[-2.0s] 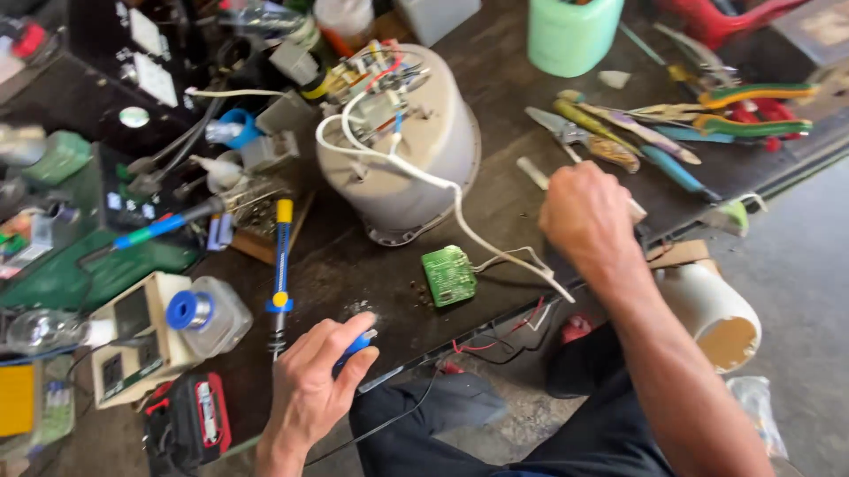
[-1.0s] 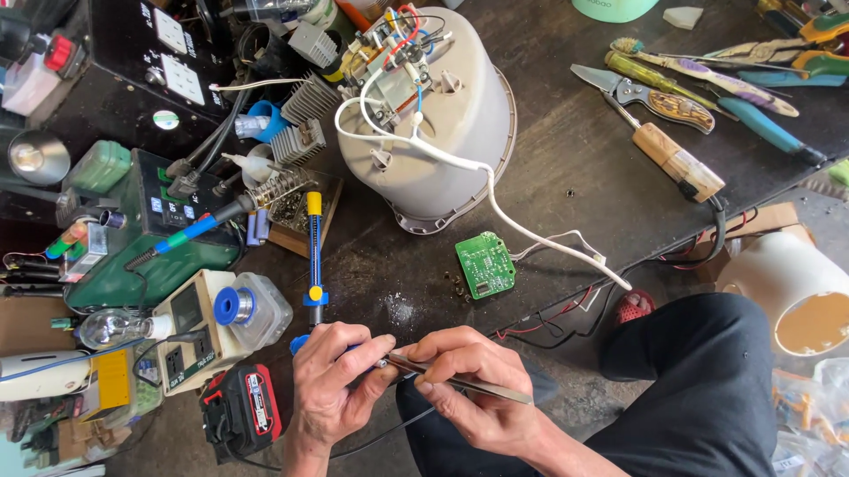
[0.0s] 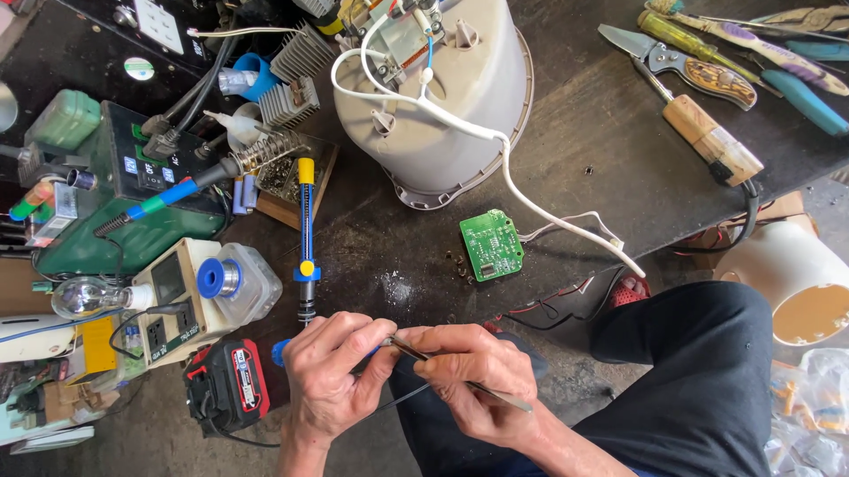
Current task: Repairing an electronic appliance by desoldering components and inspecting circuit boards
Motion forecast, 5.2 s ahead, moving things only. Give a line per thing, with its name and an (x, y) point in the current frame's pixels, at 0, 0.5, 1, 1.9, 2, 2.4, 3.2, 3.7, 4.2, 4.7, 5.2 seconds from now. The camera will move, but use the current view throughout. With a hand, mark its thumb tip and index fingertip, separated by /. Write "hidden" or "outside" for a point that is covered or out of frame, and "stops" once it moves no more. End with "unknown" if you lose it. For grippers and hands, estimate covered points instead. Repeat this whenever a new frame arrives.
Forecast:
metal tweezers: (462, 376) (462, 362) (458, 359) (452, 337) (446, 328) (450, 342) (440, 357) (445, 357) (452, 342) stops
blue desoldering pump barrel: (329, 355) (339, 358) (345, 361) (351, 344) (349, 343) (344, 338) (320, 342) (352, 341) (331, 331) (325, 323) (344, 333)
left hand: (393, 344)/(392, 327) (398, 331)/(396, 323) (396, 329)/(393, 317) (391, 336)/(385, 318) (391, 338)/(383, 318) (386, 327)/(380, 308) (378, 329)/(379, 310) (381, 323)/(386, 308) (385, 328)/(381, 311) (381, 330)/(380, 311) (382, 320)/(384, 308)
right hand: (432, 372)/(426, 372) (433, 357)/(426, 358) (424, 352)/(426, 352) (419, 333)/(424, 333) (418, 326)/(419, 326) (421, 344)/(424, 345) (417, 353)/(408, 352) (425, 351)/(412, 347) (421, 340)/(426, 340) (422, 347)/(425, 347) (427, 346)/(422, 344)

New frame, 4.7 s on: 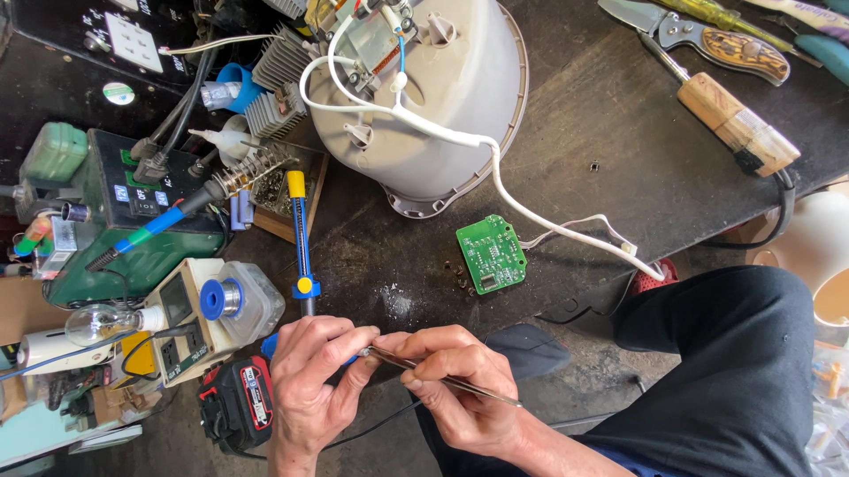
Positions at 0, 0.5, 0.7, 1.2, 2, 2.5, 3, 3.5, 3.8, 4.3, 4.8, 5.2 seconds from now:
metal tweezers: (444, 378) (441, 380) (441, 381) (440, 359) (439, 366) (452, 288) (469, 348) (503, 381) (414, 369) (435, 372) (478, 388) (610, 359)
blue desoldering pump barrel: (316, 351) (336, 361) (345, 356) (308, 348) (317, 370) (291, 355) (288, 351) (296, 350) (247, 360) (225, 366) (244, 377) (338, 453)
left hand: (375, 354)/(374, 333) (375, 345)/(378, 330) (377, 332)/(380, 323) (367, 355)/(370, 329) (361, 372)/(365, 379) (364, 322)/(368, 319) (215, 386)/(248, 356) (227, 386)/(251, 357) (165, 346)/(168, 313) (180, 336)/(187, 304) (164, 360)/(137, 329) (361, 462)/(364, 419)
right hand: (413, 377)/(417, 378) (418, 377)/(412, 376) (425, 374)/(413, 370) (410, 365)/(421, 361) (405, 368)/(395, 377) (418, 291)/(435, 291) (426, 340)/(437, 344) (474, 376)/(482, 373) (399, 352)/(397, 347) (412, 373)/(415, 370) (450, 391)/(456, 386) (569, 367)/(558, 340)

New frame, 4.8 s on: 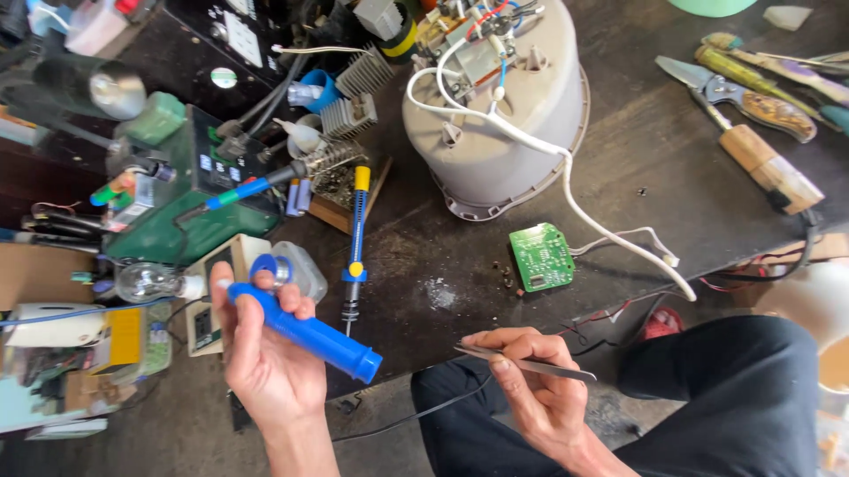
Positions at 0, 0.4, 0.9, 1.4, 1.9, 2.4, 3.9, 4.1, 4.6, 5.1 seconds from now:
metal tweezers: (527, 364) (641, 362) (705, 336) (655, 354) (658, 383) (588, 431) (517, 367) (525, 374) (522, 324) (528, 363)
blue desoldering pump barrel: (306, 333) (407, 395) (397, 357) (399, 347) (392, 336) (394, 344) (384, 317) (383, 315) (379, 296) (372, 297)
left hand: (245, 302)/(226, 272) (430, 402)/(430, 371) (432, 389)/(436, 381) (429, 383)/(430, 371) (435, 368)/(439, 359) (447, 381)/(453, 357) (456, 349)/(462, 326) (457, 343)/(462, 320) (428, 329)/(433, 305) (404, 344)/(424, 319)
right hand: (501, 364)/(506, 361) (601, 366)/(591, 343) (662, 344)/(653, 338) (627, 362)/(616, 348) (647, 388)/(606, 374) (522, 423)/(511, 404) (474, 363)/(494, 372) (483, 354)/(510, 373) (475, 329)/(487, 322) (473, 363)/(472, 355)

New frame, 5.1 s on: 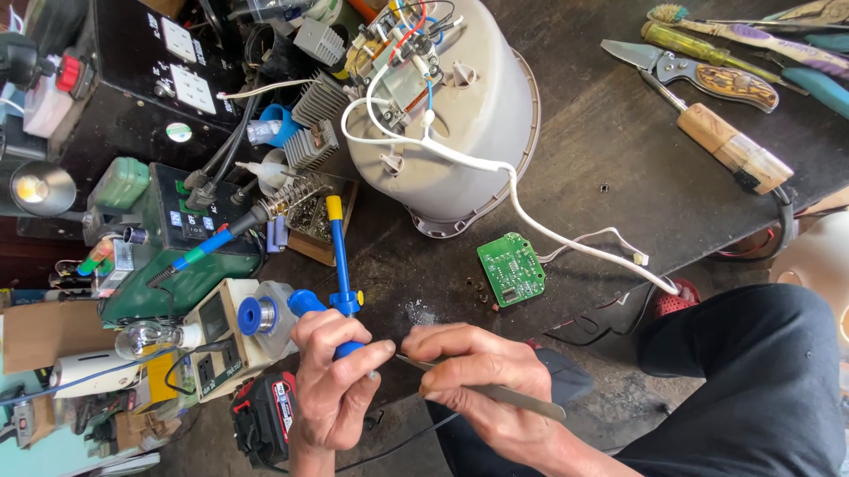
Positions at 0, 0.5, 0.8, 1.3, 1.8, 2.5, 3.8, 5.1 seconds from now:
metal tweezers: (484, 388) (469, 391) (466, 391) (466, 388) (466, 375) (560, 330) (715, 376) (653, 383)
blue desoldering pump barrel: (332, 334) (320, 330) (319, 328) (321, 331) (326, 333) (330, 360) (359, 389) (413, 427)
left hand: (368, 379)/(389, 347) (377, 371)/(394, 343) (380, 363)/(396, 334) (381, 362)/(396, 328) (388, 360)/(412, 333) (384, 382)/(378, 348) (332, 404)/(350, 391) (512, 404)/(474, 327)
right hand: (429, 395)/(427, 387) (412, 403)/(417, 390) (407, 395)/(414, 382) (409, 389)/(413, 377) (412, 372)/(418, 368) (492, 332)/(499, 325) (676, 389)/(658, 378) (636, 396)/(620, 387)

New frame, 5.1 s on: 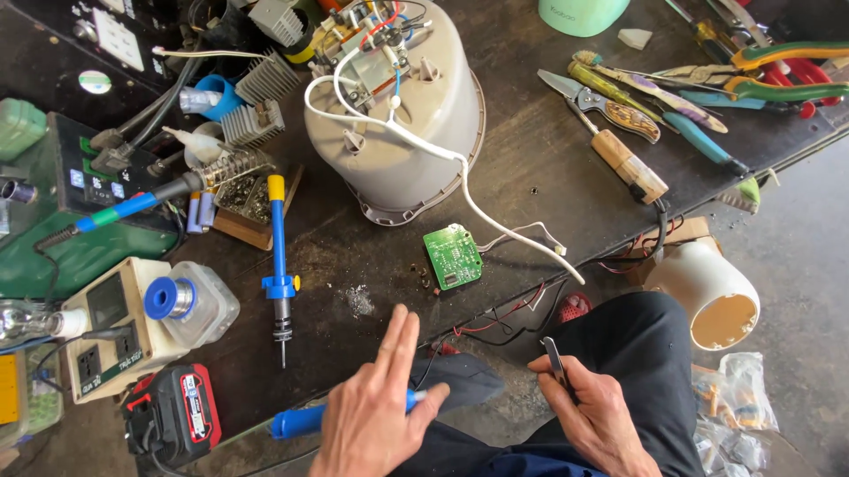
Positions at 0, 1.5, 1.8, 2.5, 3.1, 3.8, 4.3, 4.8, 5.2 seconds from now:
metal tweezers: (557, 367) (673, 109) (666, 131) stops
blue desoldering pump barrel: (342, 415) hidden hidden (446, 398) (456, 375) (456, 395) (363, 356) (377, 347) (379, 339)
blue and yellow desoldering pump plunger: (280, 268) (280, 268) (280, 268) (280, 268) (219, 329) (225, 342) (261, 330) (318, 330) (303, 337)
right hand: (544, 379)/(531, 373) (677, 126)/(686, 123) (685, 134)/(704, 120) (443, 428)/(424, 399) (449, 410)/(434, 367) (407, 404)/(417, 382) (325, 334)/(319, 298) (349, 323)/(335, 303) (353, 312)/(344, 312)

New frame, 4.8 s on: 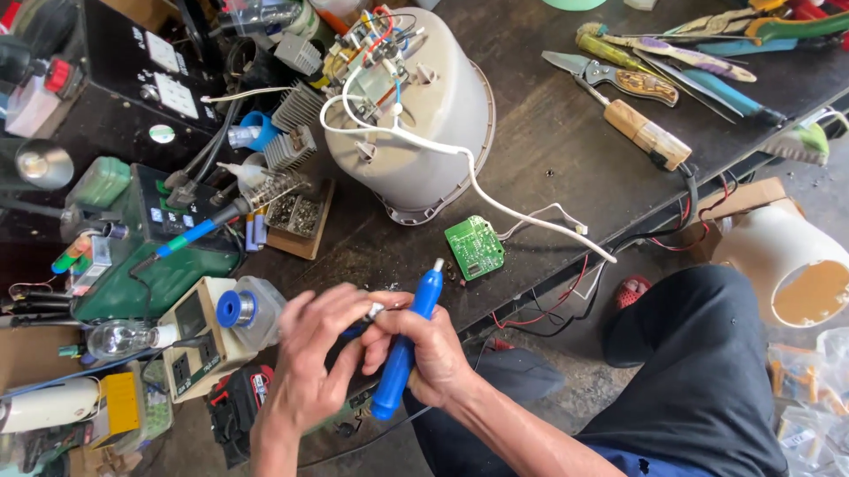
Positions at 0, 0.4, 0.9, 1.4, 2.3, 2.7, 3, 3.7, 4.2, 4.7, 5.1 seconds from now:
blue desoldering pump barrel: (407, 342) (409, 335) (411, 331) (409, 329) (405, 326) (405, 326) (405, 327) (404, 326) (402, 324) (400, 314) (394, 319)
blue and yellow desoldering pump plunger: (348, 329) (338, 336) (341, 330) (343, 339) (327, 331) (325, 327) (323, 330) (322, 334) (294, 351) (343, 361) (340, 368)
left hand: (355, 344)/(367, 309) (368, 331)/(367, 302) (362, 321)/(366, 296) (362, 331)/(371, 311) (351, 326)/(355, 316) (355, 314)/(346, 301) (356, 318)/(349, 309) (351, 322)/(343, 304) (352, 320)/(343, 313) (366, 316)/(357, 306) (358, 326)/(346, 317)
right hand: (378, 320)/(367, 304) (382, 311)/(375, 311) (373, 308)/(364, 301) (381, 319)/(370, 310) (371, 314)/(364, 315) (363, 305)/(364, 308) (360, 312)/(361, 302) (373, 307)/(363, 307) (364, 306)/(360, 310) (394, 338)/(387, 326) (380, 338)/(385, 330)

